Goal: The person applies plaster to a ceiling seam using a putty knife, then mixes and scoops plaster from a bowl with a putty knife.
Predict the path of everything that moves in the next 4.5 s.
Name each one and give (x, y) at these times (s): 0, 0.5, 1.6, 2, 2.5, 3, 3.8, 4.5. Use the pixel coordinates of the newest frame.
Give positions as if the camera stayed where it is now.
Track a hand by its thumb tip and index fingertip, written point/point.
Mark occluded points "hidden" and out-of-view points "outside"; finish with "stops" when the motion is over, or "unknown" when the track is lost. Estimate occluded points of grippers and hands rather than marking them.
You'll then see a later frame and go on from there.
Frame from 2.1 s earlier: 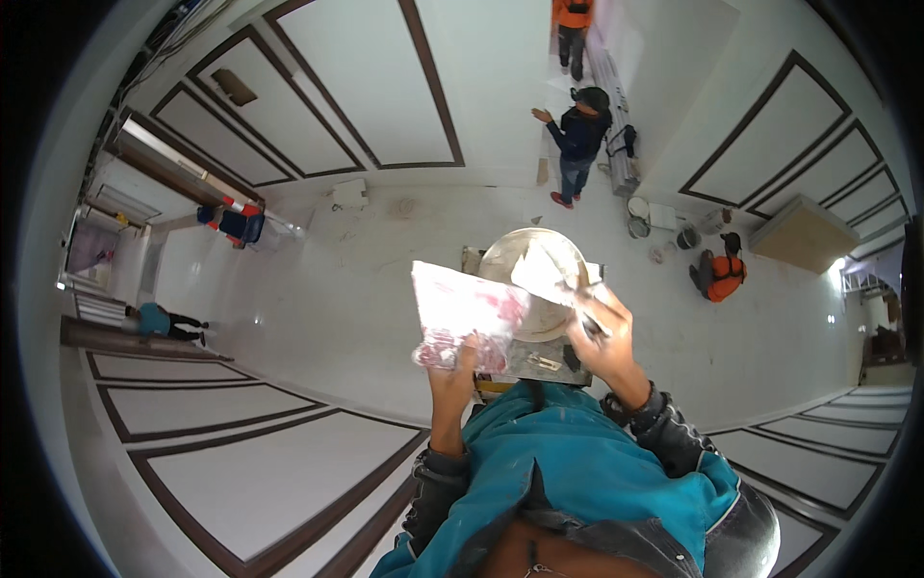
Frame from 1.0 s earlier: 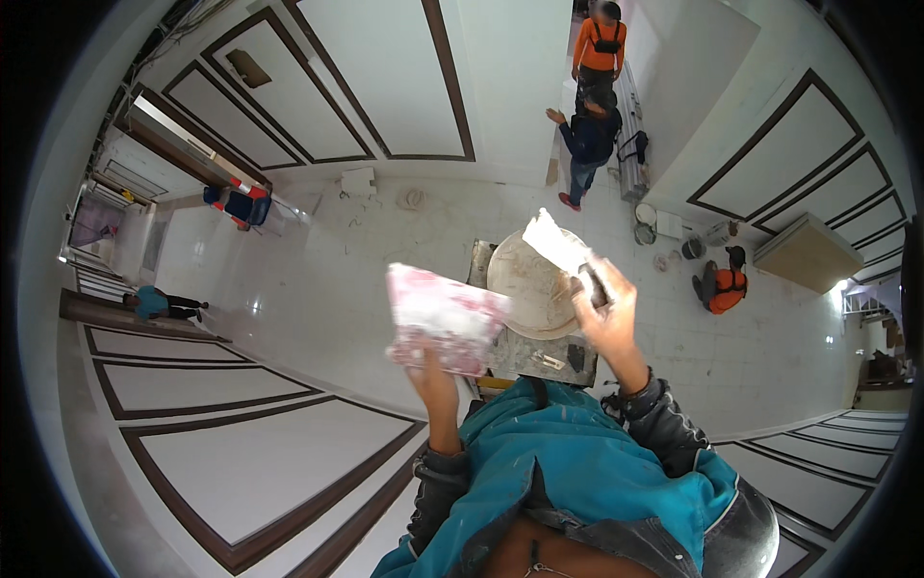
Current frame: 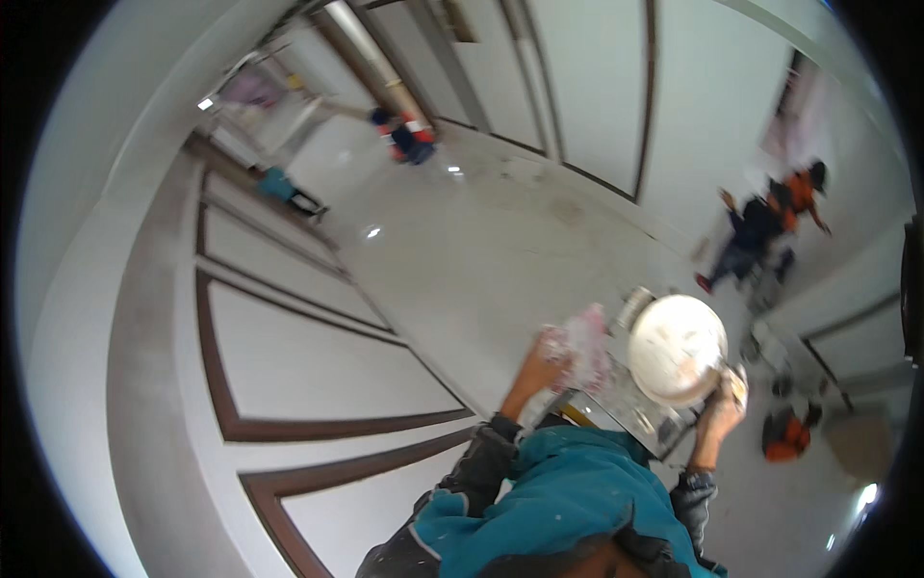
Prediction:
round plaster bowl: (677, 350) (677, 349) (698, 332) (700, 358) (673, 343) (671, 314) (666, 321) (676, 321)
wooden-handled putty knife: (720, 371) (729, 349) (752, 338) (745, 344) (726, 320) (713, 321) (706, 311) (661, 361)
left hand: (570, 354)/(556, 330) (589, 340)/(552, 313) (654, 327)/(654, 306) (625, 311)/(648, 319) (618, 317)/(639, 319) (619, 316)/(621, 282) (606, 320)/(614, 289) (619, 320)/(626, 293)
right hand: (727, 372)/(737, 364) (739, 344)/(742, 332) (753, 329)/(755, 317) (748, 331)/(751, 310) (720, 320)/(727, 303) (707, 333)/(717, 312) (702, 315)/(710, 299) (664, 375)/(658, 352)

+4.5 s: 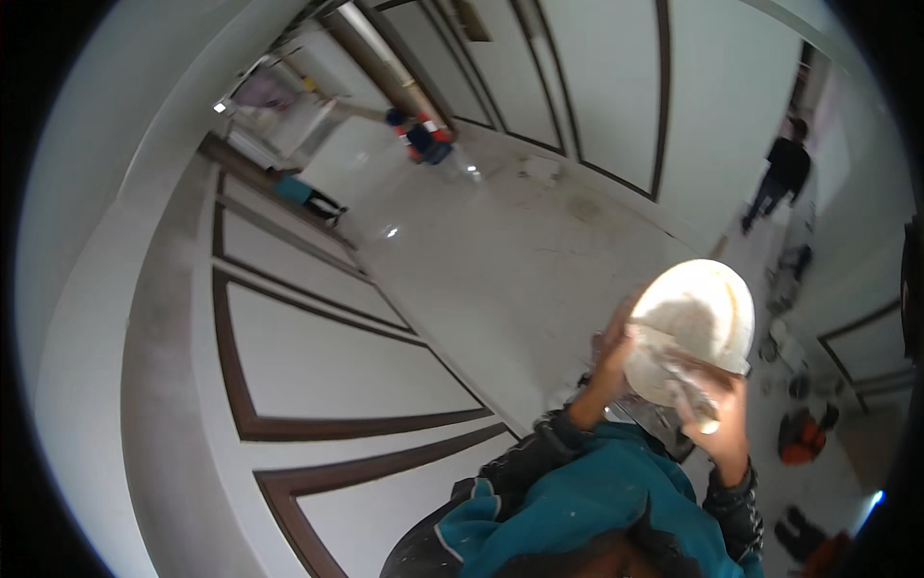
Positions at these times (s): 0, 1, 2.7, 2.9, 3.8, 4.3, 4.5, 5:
round plaster bowl: (690, 329) (682, 356) (663, 377) (662, 391) (658, 422) (667, 413) (673, 410) (676, 338)
wooden-handled putty knife: (674, 373) (672, 388) (739, 357) (741, 352) (651, 387) (677, 363) (651, 387) (734, 344)
left hand: (631, 327)/(639, 297) (630, 353)/(640, 324) (615, 331)/(631, 313) (621, 335)/(636, 319) (623, 359)/(644, 347) (625, 353)/(652, 342) (622, 343)/(650, 337) (608, 317)/(633, 306)
right hand: (677, 388)/(671, 364) (675, 389)/(666, 368) (732, 357)/(748, 333) (733, 356)/(747, 332) (666, 392)/(665, 372) (682, 379)/(686, 350) (664, 392)/(662, 371) (726, 361)/(741, 344)

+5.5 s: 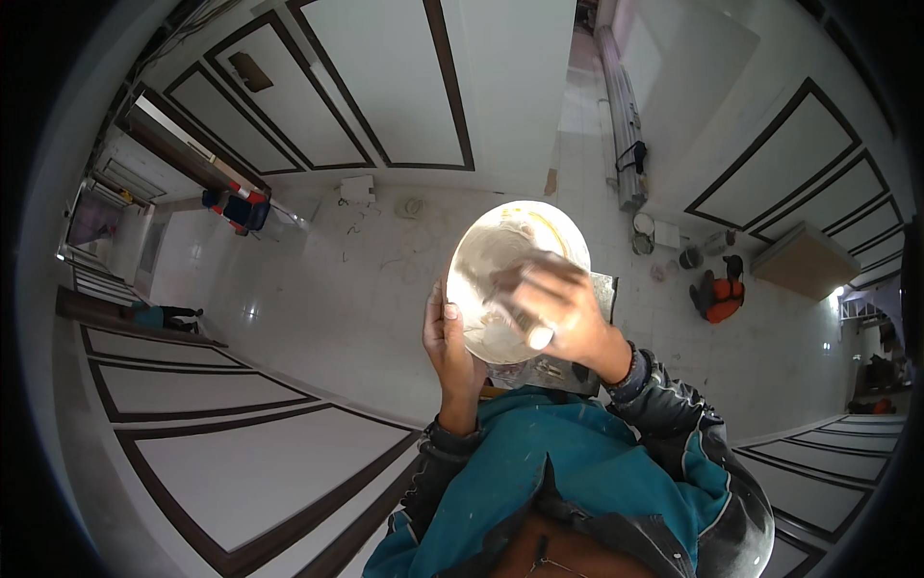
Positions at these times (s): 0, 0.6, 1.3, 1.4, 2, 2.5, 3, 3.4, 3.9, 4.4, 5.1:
round plaster bowl: (517, 280) (510, 276) (498, 276) (490, 279) (496, 282) (476, 290) (468, 292) (448, 289) (442, 291) (451, 296) (440, 242)
wooden-handled putty knife: (513, 312) (512, 313) (499, 322) (490, 348) (477, 362) (510, 311) (517, 294) (511, 325) (508, 341) (540, 261) (535, 308)
left hand: (444, 305)/(450, 277) (431, 301)/(443, 274) (422, 313)/(428, 283) (415, 315)/(421, 286) (409, 319)/(432, 292) (393, 324)/(419, 286) (386, 330)/(410, 291) (371, 334)/(391, 297) (368, 336)/(386, 302) (373, 336)/(389, 305) (371, 331)/(361, 283)
right hand: (511, 322)/(506, 293) (510, 321)/(497, 301) (497, 323)/(492, 301) (494, 356)/(478, 338) (485, 362)/(471, 347) (516, 337)/(493, 315) (517, 323)/(503, 302) (521, 345)/(502, 334) (520, 360)/(511, 350) (546, 276)/(549, 263) (542, 307)/(549, 310)

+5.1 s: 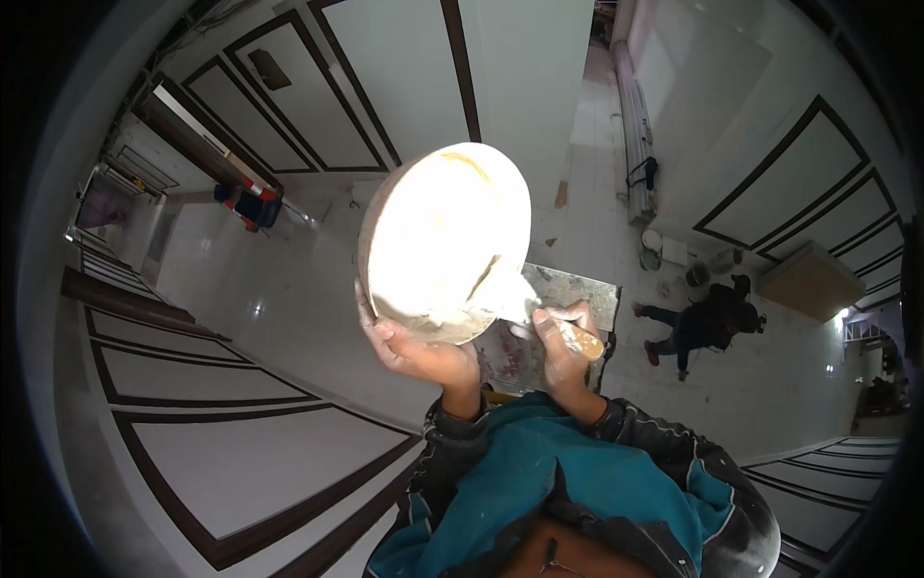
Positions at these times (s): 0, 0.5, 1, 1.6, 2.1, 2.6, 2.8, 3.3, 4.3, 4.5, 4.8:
round plaster bowl: (446, 243) (433, 247) (451, 264) (453, 253) (453, 245) (467, 265) (463, 266) (483, 270) (476, 270) (485, 272) (485, 270)
wooden-handled putty knife: (536, 314) (519, 318) (526, 325) (564, 299) (540, 317) (531, 288) (501, 351) (481, 322) (485, 340) (517, 297) (511, 276)
left hand: (373, 324)/(367, 279) (387, 349)/(362, 302) (378, 356)/(380, 302) (382, 350)/(374, 295) (398, 351)/(370, 301) (393, 329)/(398, 290) (395, 323)/(400, 291) (415, 318)/(415, 287) (401, 308)/(417, 283) (403, 311)/(419, 282) (410, 309)/(414, 277)
right hand: (542, 313)/(549, 317) (523, 318)/(536, 322) (529, 339)/(538, 319) (561, 309)/(571, 291) (541, 329)/(547, 311) (535, 307)/(522, 284) (518, 350)/(498, 332) (492, 337)/(471, 306) (507, 360)/(476, 341) (514, 309)/(500, 286) (508, 288)/(499, 259)

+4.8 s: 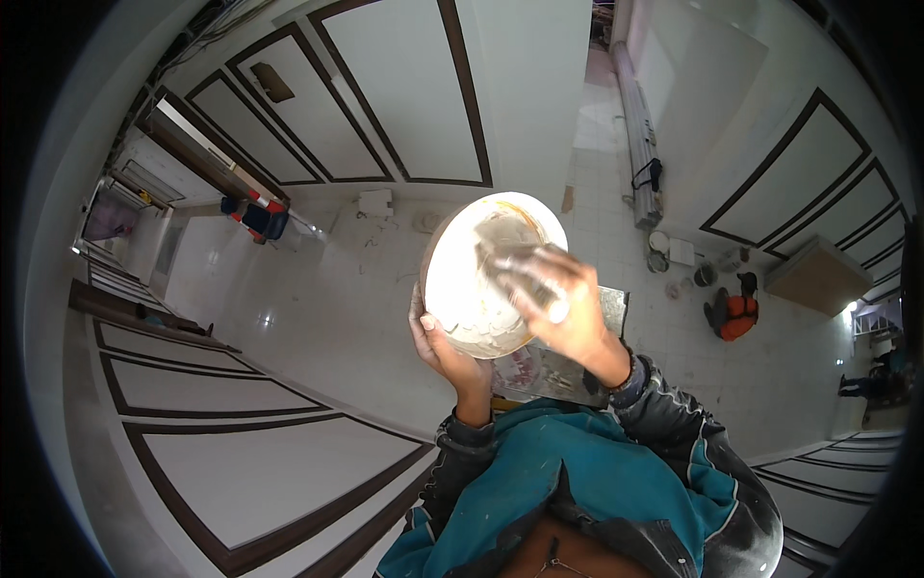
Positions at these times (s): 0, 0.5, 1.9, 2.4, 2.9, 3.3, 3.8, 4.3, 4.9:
wooden-handled putty knife: (520, 279) (516, 305) (481, 369) (494, 366) (503, 358) (504, 367) (503, 365) (525, 338) (538, 262)
left hand: (422, 314)/(425, 283) (421, 317)/(429, 288) (412, 334)/(436, 300) (450, 312)/(439, 287) (446, 310)/(437, 288) (444, 306)/(435, 285) (442, 305)/(431, 283) (442, 303)/(433, 281) (417, 316)/(408, 291)
right hand: (517, 291)/(508, 263) (536, 326)/(499, 297) (513, 412)/(499, 404) (510, 390)/(497, 380) (527, 387)/(520, 379) (527, 395)/(516, 388) (524, 395)/(516, 390) (549, 364)/(533, 362) (543, 278)/(541, 258)

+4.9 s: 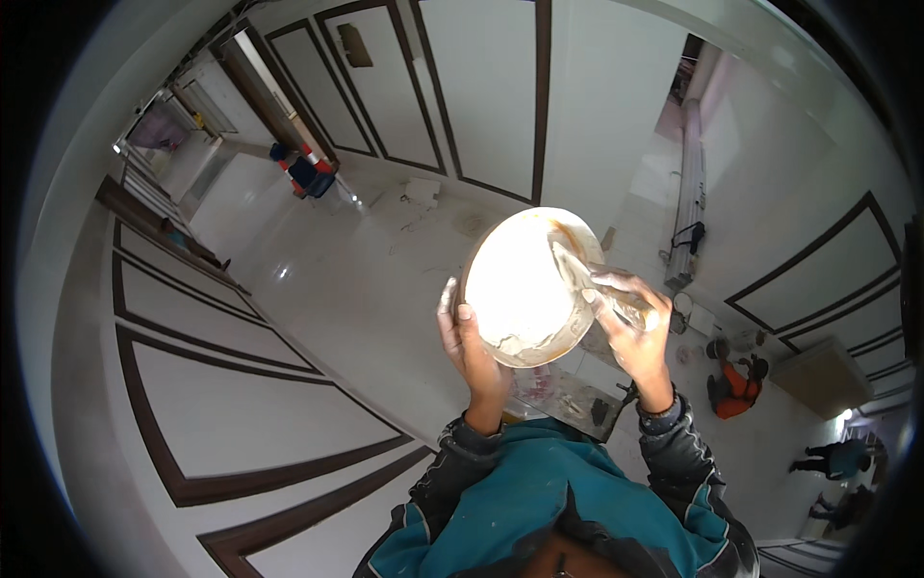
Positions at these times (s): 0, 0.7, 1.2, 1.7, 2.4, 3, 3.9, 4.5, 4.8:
round plaster bowl: (533, 288) (549, 295) (550, 280) (535, 287) (571, 270) (568, 278) (531, 277) (594, 289) (579, 285)
wooden-handled putty knife: (592, 286) (533, 354) (544, 354) (539, 357) (584, 322) (552, 344) (544, 341) (617, 301) (574, 344)
left hand: (460, 306)/(456, 280) (477, 297)/(484, 274) (477, 276)/(484, 253) (468, 279)/(472, 257) (487, 271)/(484, 241) (489, 275)/(492, 248) (480, 281)/(463, 245) (528, 284)/(525, 257) (509, 266)/(514, 245)
right hand: (592, 302)/(595, 283) (544, 387)/(528, 370) (557, 394)/(546, 383) (553, 401)/(541, 388) (582, 333)/(570, 320) (551, 370)/(537, 350) (542, 372)/(535, 355) (610, 303)/(618, 288) (580, 380)/(569, 362)

